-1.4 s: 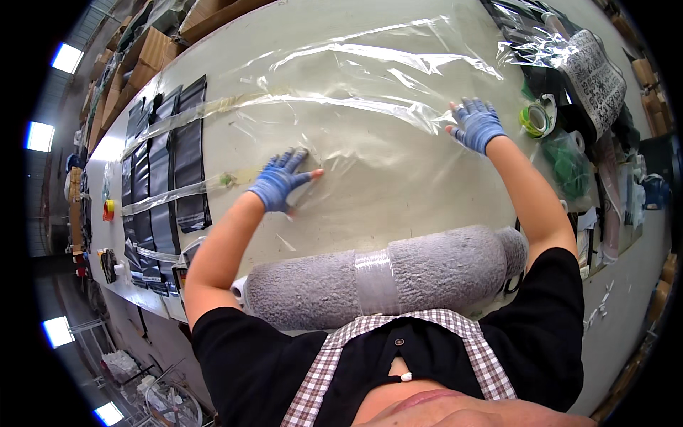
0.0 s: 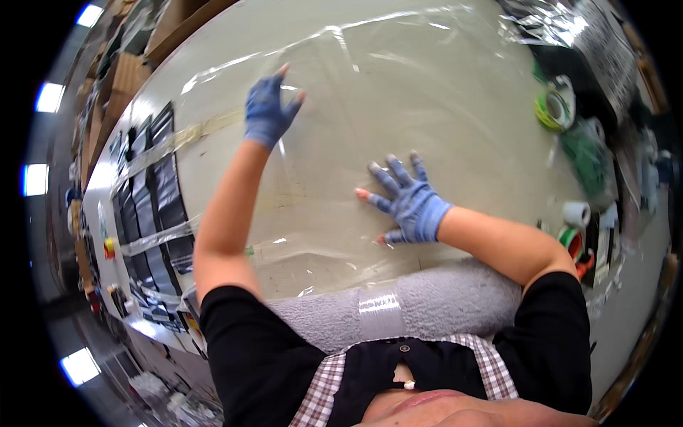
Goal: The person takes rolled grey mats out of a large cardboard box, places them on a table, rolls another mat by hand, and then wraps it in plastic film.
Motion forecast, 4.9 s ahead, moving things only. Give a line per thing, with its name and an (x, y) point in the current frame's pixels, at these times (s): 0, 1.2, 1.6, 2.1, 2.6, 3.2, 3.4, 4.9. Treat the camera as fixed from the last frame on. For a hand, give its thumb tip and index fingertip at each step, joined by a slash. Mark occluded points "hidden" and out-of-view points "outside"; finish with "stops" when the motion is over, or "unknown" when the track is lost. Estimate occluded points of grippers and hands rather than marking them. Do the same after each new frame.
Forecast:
rolled grey mat: (382, 310) (385, 306) (396, 328) (374, 263) (378, 270) (371, 249) (372, 246) (354, 164)
clear plastic wrapping sheet: (368, 149) (362, 323) (362, 323) (362, 323) (362, 323) (377, 184) (404, 157) (341, 136)
left hand: (302, 95)/(287, 64) (277, 334)/(252, 316) (270, 357)/(240, 326) (212, 289)/(206, 270) (325, 323)/(324, 323) (355, 289)/(351, 275) (357, 281)/(351, 270) (294, 225)/(265, 182)
right hand: (379, 239)/(361, 189) (520, 289)/(537, 260) (545, 291)/(557, 264) (553, 182)/(547, 168) (420, 298)/(403, 251) (411, 283)/(381, 224) (410, 281)/(380, 217) (378, 153)/(365, 116)

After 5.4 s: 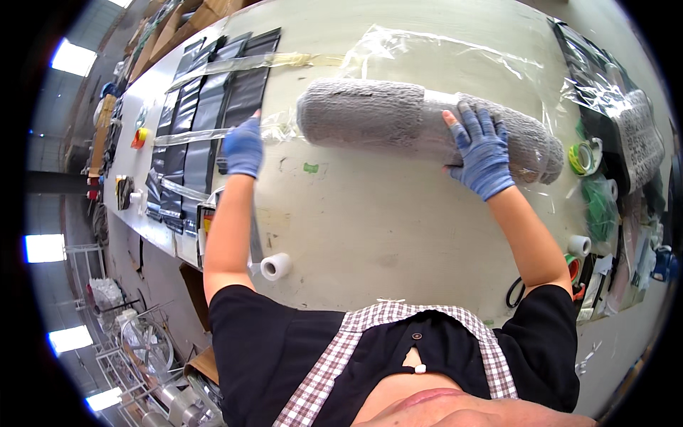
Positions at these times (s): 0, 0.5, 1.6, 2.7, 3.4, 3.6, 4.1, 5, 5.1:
rolled grey mat: (435, 123) (433, 124) (441, 127) (428, 113) (425, 190) (412, 248) (413, 237) (410, 247) (394, 259)
clear plastic wrapping sheet: (438, 94) (420, 88) (435, 88) (457, 89) (433, 154) (425, 209) (421, 210) (436, 191) (423, 207)
left hand: (252, 129)/(255, 111) (302, 101)/(300, 91) (301, 122)/(294, 110) (383, 108)/(374, 77) (381, 165)/(367, 148) (371, 216)/(361, 206) (287, 154)/(278, 136) (317, 199)/(306, 200) (317, 200)/(307, 199)
right hand: (447, 168)/(445, 110) (446, 176)/(444, 122) (455, 172)/(455, 115) (566, 160)/(594, 142) (478, 224)/(474, 165) (471, 277)/(468, 218) (477, 265)/(462, 208) (519, 220)/(536, 207) (489, 274)/(494, 206)

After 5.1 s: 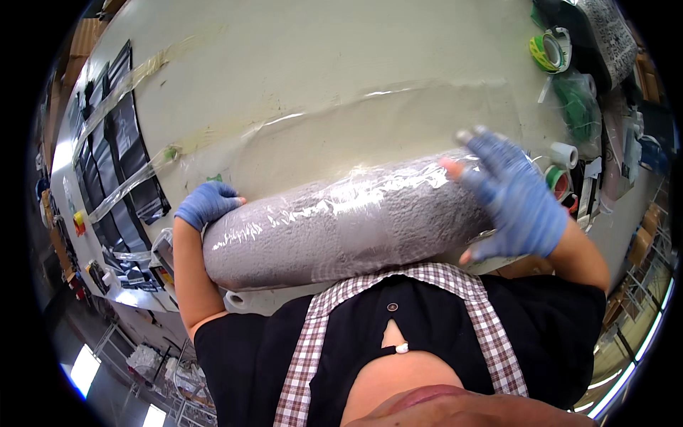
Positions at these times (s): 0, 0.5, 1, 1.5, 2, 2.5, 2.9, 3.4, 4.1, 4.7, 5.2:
rolled grey mat: (352, 224) (355, 187) (347, 171) (343, 173) (324, 178) (346, 190) (362, 185) (336, 154) (335, 173) (338, 158) (325, 62)
clear plastic wrapping sheet: (350, 194) (346, 174) (346, 163) (349, 168) (329, 172) (334, 179) (359, 174) (338, 149) (333, 165) (334, 157) (325, 62)
thin clear adhesive backing strip: hidden hidden hidden (300, 118) (275, 130) (277, 133) (248, 49) hidden hidden hidden hidden
left hand: (241, 203)/(233, 204) (169, 197)/(164, 194) (304, 207)/(278, 134) (308, 215)/(282, 138) (289, 200)/(262, 143) (222, 158)/(211, 183) (226, 157)/(212, 175) (219, 143)/(199, 155) (196, 167)/(181, 159) (212, 196)/(181, 143) (205, 85)/(196, 65)
right hand: (466, 239)/(450, 152) (449, 195)/(404, 123) (390, 101)/(394, 85) (334, 106)/(336, 98) (327, 110)/(325, 104) (323, 111)/(322, 104) outside (613, 260)/(616, 259) (426, 206)/(383, 127) (423, 185)/(382, 95) (563, 148)/(560, 154)

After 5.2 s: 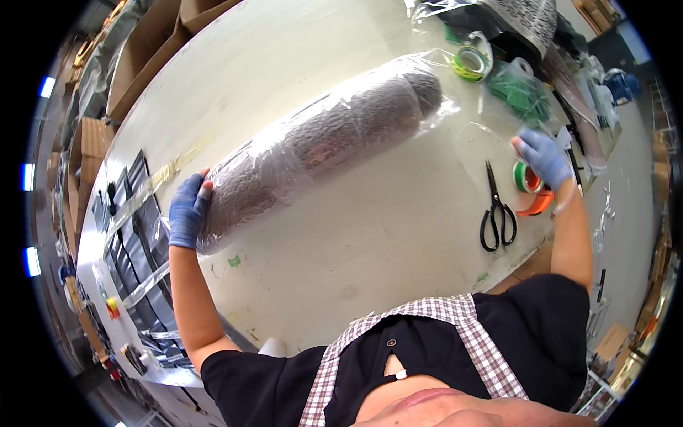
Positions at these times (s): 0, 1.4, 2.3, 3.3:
rolled grey mat: (299, 152) (317, 130) (331, 229) (352, 246)
clear plastic wrapping sheet: (299, 152) (320, 136) (334, 235) (356, 251)
left hand: (214, 185)/(204, 170) (301, 244)/(310, 243) (395, 322)/(352, 310) (407, 333)/(399, 313)
right hand: (515, 140)/(519, 147) (369, 182)/(373, 150) (404, 332)/(410, 281) (413, 318)/(423, 315)

